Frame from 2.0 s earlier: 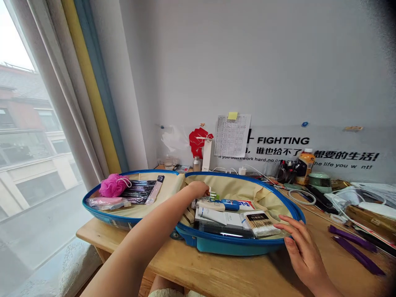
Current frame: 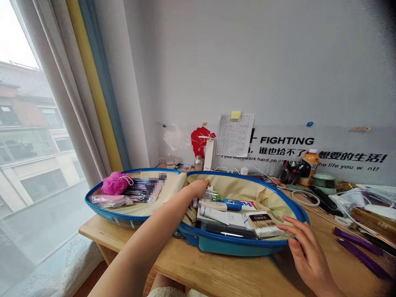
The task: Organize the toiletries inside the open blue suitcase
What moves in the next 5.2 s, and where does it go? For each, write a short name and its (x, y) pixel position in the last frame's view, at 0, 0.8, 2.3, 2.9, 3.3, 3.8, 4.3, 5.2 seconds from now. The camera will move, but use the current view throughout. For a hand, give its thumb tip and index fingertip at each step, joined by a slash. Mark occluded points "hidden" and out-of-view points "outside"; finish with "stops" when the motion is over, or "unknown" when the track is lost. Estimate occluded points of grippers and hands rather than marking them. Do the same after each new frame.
magenta bath pouf: (116, 183) (116, 183) (138, 161) (251, 192) stops
round pink sponge: (108, 199) (108, 199) (108, 199) (108, 199) (108, 199) (108, 199) (168, 193) (207, 189)
left hand: (210, 193)/(209, 188) (208, 195)/(206, 192) (133, 159)/(131, 158) (243, 188)/(238, 182) (204, 186)/(206, 177) (120, 188)/(117, 187) unknown

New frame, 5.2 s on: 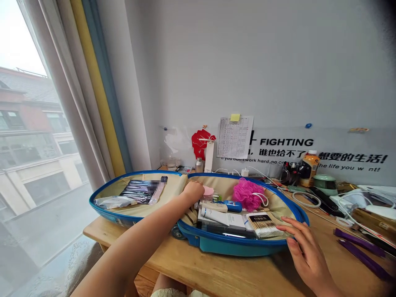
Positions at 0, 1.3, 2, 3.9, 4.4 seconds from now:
white wipes packet: (116, 202) hidden (138, 173) (238, 219) (238, 219)
dark toothbrush multipack: (143, 191) (143, 191) (143, 191) (137, 191) (143, 175)

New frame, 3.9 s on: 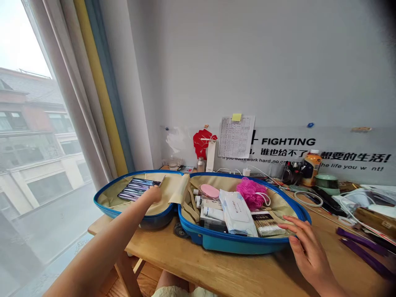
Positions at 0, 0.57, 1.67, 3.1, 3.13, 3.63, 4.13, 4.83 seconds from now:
blue suitcase: (200, 212) (200, 212) (200, 212) (226, 218) (228, 218) (243, 220) stops
dark toothbrush multipack: (140, 190) (146, 174) (223, 198) (257, 210) (257, 210) (269, 206) (267, 204) (247, 177)
left hand: (166, 192)/(162, 188) (147, 173)/(148, 173) (218, 215)/(227, 209) (179, 230)/(179, 229) (181, 230)/(182, 229) (210, 240)/(213, 235) (152, 233)/(158, 220) (151, 231)/(156, 219)

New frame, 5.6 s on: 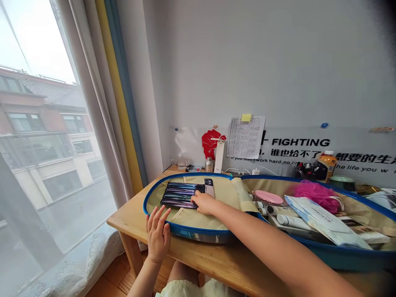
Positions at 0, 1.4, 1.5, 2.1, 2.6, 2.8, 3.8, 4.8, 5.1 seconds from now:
round pink sponge: (269, 196) (269, 196) (269, 196) (269, 196) (269, 196) (269, 196) (266, 176) (191, 189) (191, 189)
white wipes packet: (322, 221) (316, 216) (313, 208) (177, 203) (173, 210) (178, 209) stops
right hand: (194, 209)/(192, 202) (310, 212)/(312, 199) (312, 204)/(315, 194) (185, 213)/(181, 199) (178, 204)/(176, 194) (196, 190)/(193, 185) (263, 174)/(267, 182) (183, 260)/(164, 276) unknown

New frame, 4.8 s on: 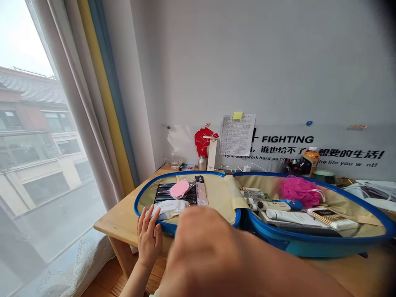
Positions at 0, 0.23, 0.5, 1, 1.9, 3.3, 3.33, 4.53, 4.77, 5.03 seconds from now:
magenta bath pouf: (300, 191) (300, 191) (300, 191) (295, 191) (157, 187) (155, 190) stops
white tube: (284, 216) (284, 216) (284, 216) (284, 216) (284, 216) (280, 215) (279, 215) (195, 208) stops

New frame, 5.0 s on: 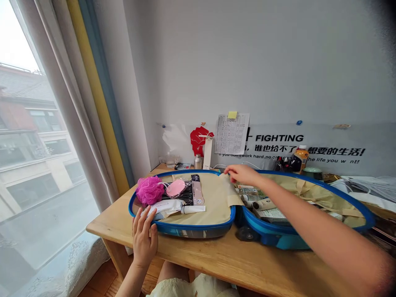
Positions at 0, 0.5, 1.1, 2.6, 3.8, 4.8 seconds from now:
cream tube with dark cap: (264, 205) (267, 204) (248, 184) (190, 214) stops
small white printed tube: (247, 191) (247, 191) (247, 191) (246, 190) (252, 182) (194, 200)
right hand: (228, 173)/(223, 176) (277, 209)/(267, 201) (254, 191)/(249, 187) (249, 190)/(249, 188) (257, 180)/(258, 180) (204, 191)/(205, 188)

